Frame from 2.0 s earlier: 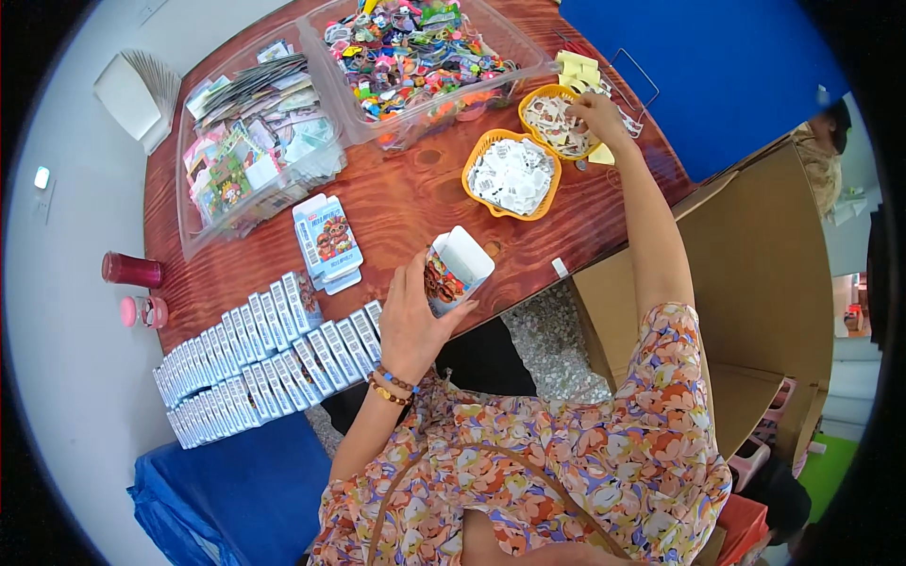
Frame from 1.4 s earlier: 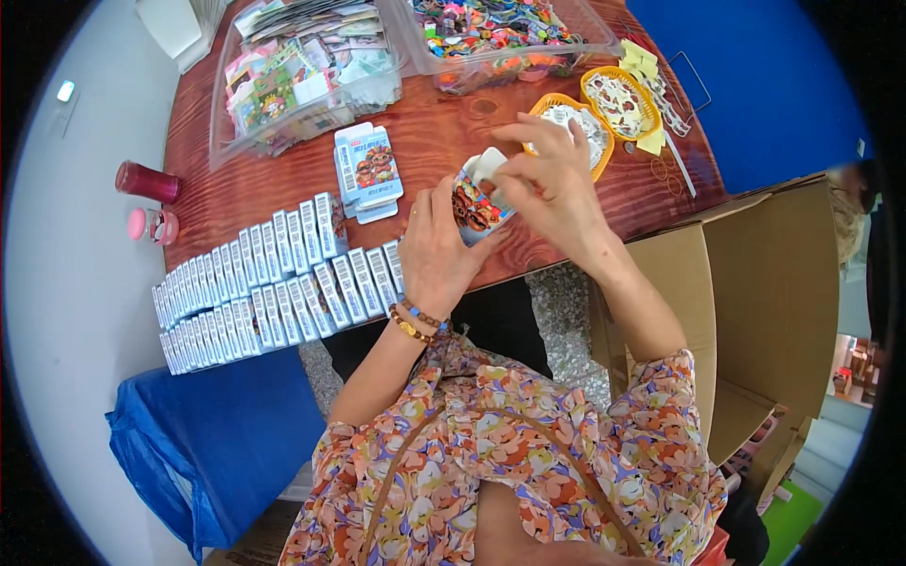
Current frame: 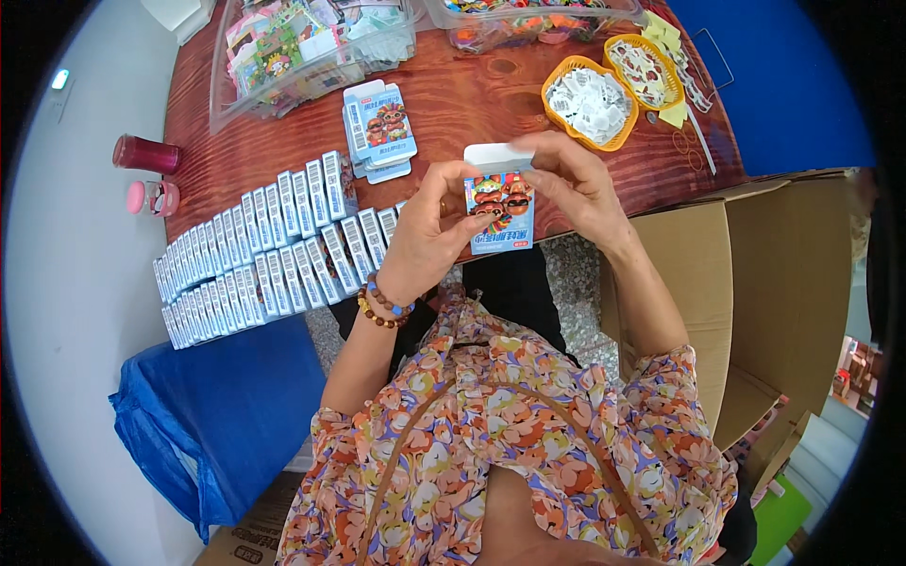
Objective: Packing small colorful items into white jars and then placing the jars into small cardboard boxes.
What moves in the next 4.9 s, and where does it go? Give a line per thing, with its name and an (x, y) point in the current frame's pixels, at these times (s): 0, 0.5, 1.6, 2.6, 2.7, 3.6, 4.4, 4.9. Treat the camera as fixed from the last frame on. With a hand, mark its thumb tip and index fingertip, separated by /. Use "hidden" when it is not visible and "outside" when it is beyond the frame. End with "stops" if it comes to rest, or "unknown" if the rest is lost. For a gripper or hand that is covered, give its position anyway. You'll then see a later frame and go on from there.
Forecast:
light blue cartoon cardboard box: (498, 208) (501, 216) (510, 215) (429, 224) (433, 219) (490, 214) (458, 237) (458, 237)
light blue cartoon cardboard box: (385, 123) (385, 123) (385, 123) (385, 123) (385, 123) (385, 123) (385, 123) (406, 119)
left hand: (489, 217)/(478, 175) (486, 222)/(469, 170) (492, 223)/(489, 180) (409, 207)/(402, 175) (424, 214)/(415, 178) (436, 207)/(437, 182) (370, 130)/(348, 122) (375, 128)/(359, 114)
right hand: (530, 177)/(516, 161) (519, 176)/(499, 166) (528, 197)/(508, 179) (458, 229)/(464, 199) (460, 230)/(463, 196) (475, 215)/(468, 199) (452, 152)/(456, 145) (406, 112)/(429, 105)

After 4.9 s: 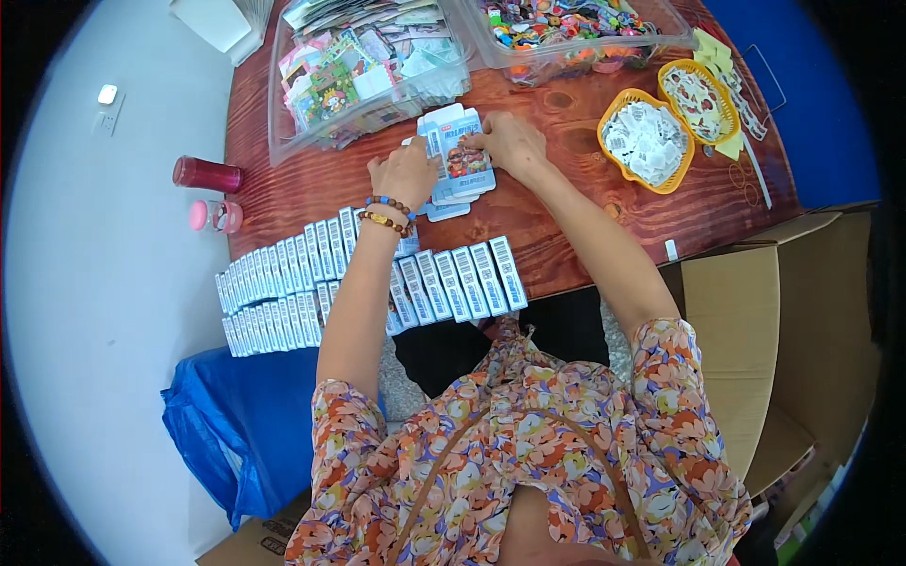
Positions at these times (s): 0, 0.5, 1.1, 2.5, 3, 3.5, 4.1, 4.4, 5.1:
light blue cartoon cardboard box: (466, 154) (512, 145) (530, 166) (535, 247) (535, 245) (535, 252) (540, 255) (536, 253) (370, 221)
left hand: (435, 162)/(420, 147) (524, 188)/(461, 119) (536, 211)/(485, 142) (534, 251)/(517, 185) (532, 248)/(506, 189) (530, 257)/(498, 182) (535, 247)/(522, 191) (532, 239)/(522, 190) (437, 225)/(352, 178)
right hand: (466, 147)/(489, 139) (521, 173)/(509, 152) (557, 142)/(549, 137) (566, 215)/(560, 188) (566, 177)/(547, 163) (563, 200)/(540, 190) (563, 216)/(535, 186) (558, 207)/(534, 193) (415, 127)/(414, 132)

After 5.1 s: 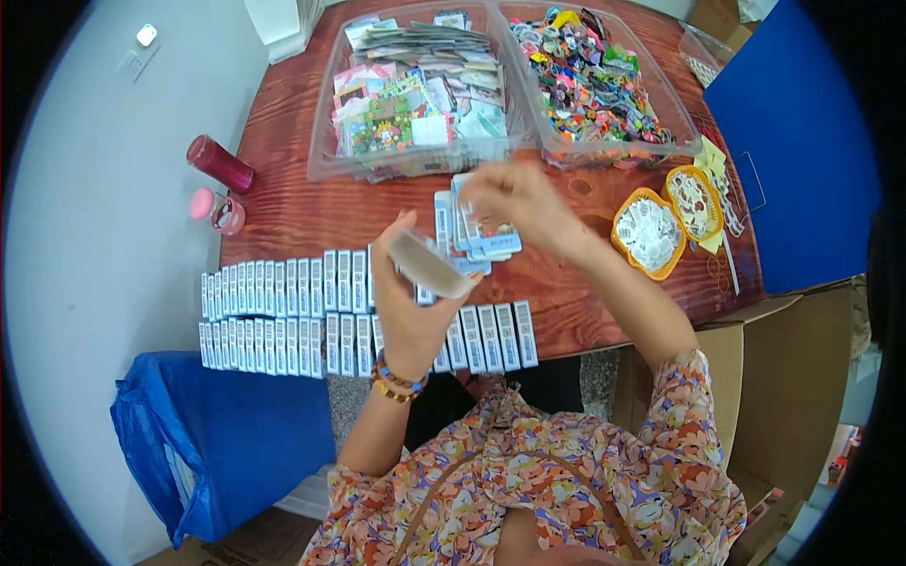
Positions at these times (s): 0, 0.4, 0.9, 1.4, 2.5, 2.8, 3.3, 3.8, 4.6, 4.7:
light blue cartoon cardboard box: (429, 265) (427, 273) (428, 265) (454, 263) (500, 237) (500, 233) (509, 232) (558, 254) (573, 257) (578, 257)
pale green packet with serrated edge: hidden hidden hidden (491, 88) (530, 196) (520, 199) (525, 221) hidden hidden hidden
left hand: (484, 281)/(415, 218) (469, 299)/(398, 234) (472, 295)/(411, 234) (493, 299)/(434, 236) (520, 266)/(469, 206) (523, 262)/(468, 203) (519, 264)/(478, 201) (557, 288)/(540, 213) (566, 290)/(561, 218) (569, 290)/(566, 218)
right hand: (476, 185)/(470, 189) (493, 77)/(496, 81) (499, 76)/(501, 77) (508, 75)/(506, 69) (554, 207)/(558, 207) (542, 223)/(551, 223) (551, 217)/(550, 204) (647, 234)/(652, 225) (660, 225)/(656, 221) (660, 224)/(656, 222)

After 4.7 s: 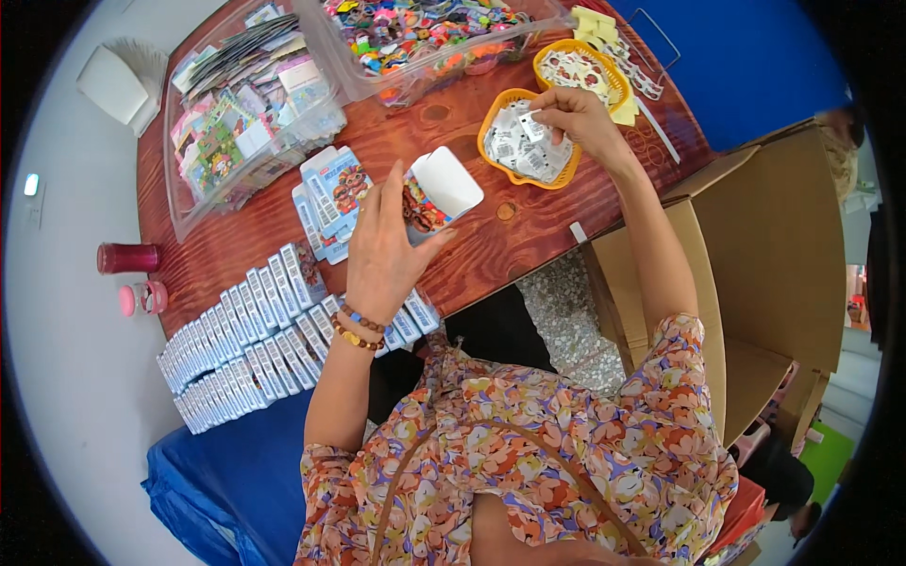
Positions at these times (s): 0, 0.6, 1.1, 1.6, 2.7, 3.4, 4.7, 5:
light blue cartoon cardboard box: (435, 195) (434, 191) (443, 186) (415, 178) (412, 195) (397, 191) (391, 193) (379, 206)
small white printed sachet: (532, 126) (456, 162) (450, 167) hidden hidden hidden hidden hidden
small white cartoon sticker: hidden hidden hidden hidden (583, 62) (452, 127) hidden hidden
left hand: (444, 233)/(398, 163) (442, 224)/(391, 160) (455, 219)/(405, 159) (439, 209)/(381, 158) (431, 226)/(380, 166) (419, 216)/(357, 173) (409, 223)/(353, 170) (408, 236)/(346, 179)
right hand: (536, 116)/(532, 115) (456, 140)/(459, 139) (455, 151)/(455, 146) (489, 133)/(485, 129) (581, 54)/(581, 58) (480, 118)/(475, 123) (446, 71)/(442, 68) (474, 19)/(478, 16)

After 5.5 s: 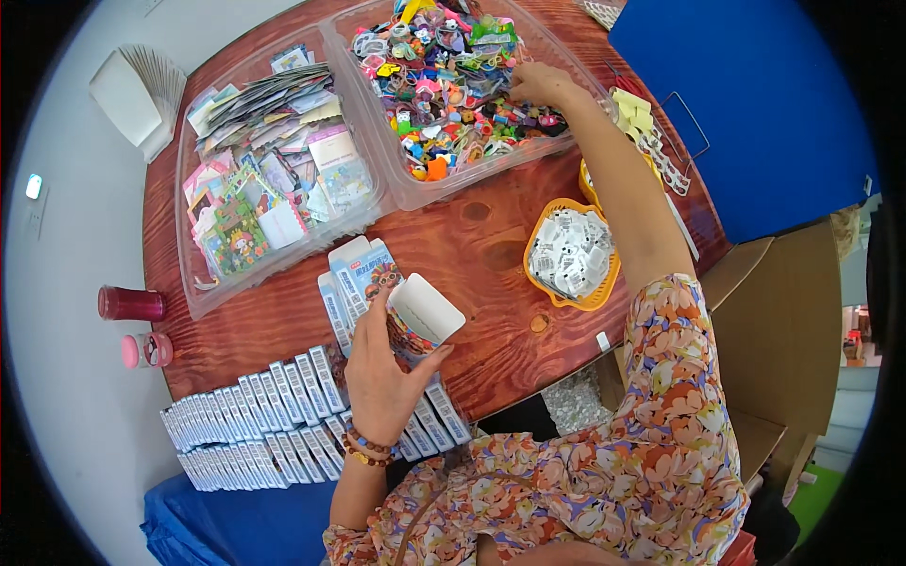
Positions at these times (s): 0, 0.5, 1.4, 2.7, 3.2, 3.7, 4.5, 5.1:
light blue cartoon cardboard box: (420, 318) (419, 320) (420, 294) (404, 318) (407, 307) (427, 350) (403, 345) (429, 386)
purple toy packet: (503, 85) (521, 95) (443, 266) (400, 321) (408, 312) hidden hidden hidden
left hand: (444, 349)/(385, 288) (444, 350)/(385, 289) (438, 325)/(378, 270) (427, 344)/(365, 298) (429, 340)/(364, 289) (456, 363)/(379, 310) (451, 364)/(361, 324) (413, 405)/(356, 366)
right hand: (514, 98)/(522, 93) (528, 87)/(519, 85) (466, 249)/(435, 228) (487, 108)/(484, 103) (496, 112)/(502, 102) (422, 326)/(409, 316) (457, 362)/(444, 330) (462, 379)/(453, 334)

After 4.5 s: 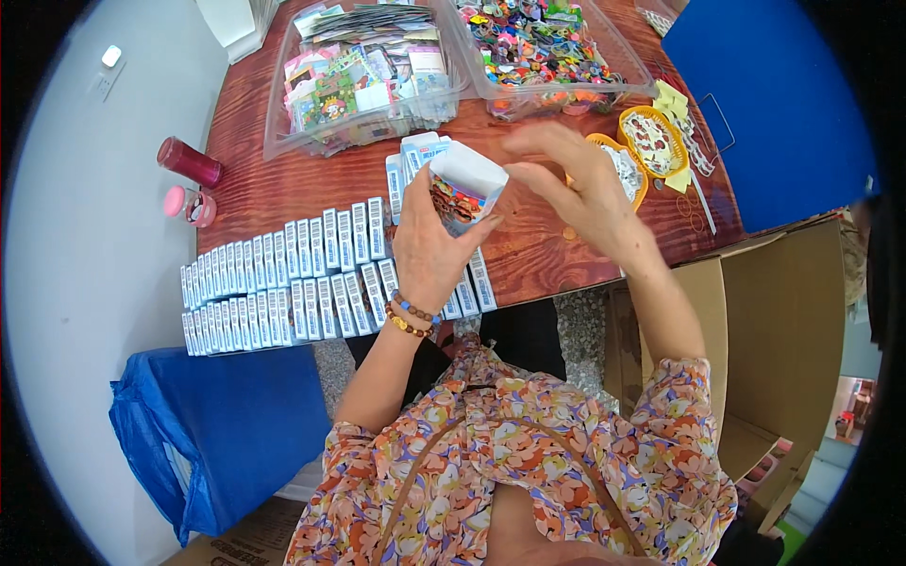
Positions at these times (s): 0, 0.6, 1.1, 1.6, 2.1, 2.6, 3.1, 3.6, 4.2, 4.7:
light blue cartoon cardboard box: (463, 191) (482, 215) (491, 254) (489, 270) (490, 280) (490, 281) (497, 284) (495, 289) (497, 275) (506, 251)
left hand: (498, 220)/(433, 164) (463, 232)/(425, 182) (478, 258)/(475, 229) (476, 265)/(469, 245) (478, 270)/(452, 222) (484, 270)/(461, 226) (490, 279)/(477, 226) (490, 283)/(479, 235) (489, 262)/(484, 231) (498, 239)/(495, 220)
right hand: (512, 188)/(507, 160) (509, 218)/(511, 172) (507, 238)/(501, 222) (512, 226)/(502, 224) (506, 244)/(494, 241) (507, 248)/(496, 238) (512, 255)/(504, 246) (509, 257)/(504, 246) (522, 261)/(506, 238) (528, 231)/(517, 201)

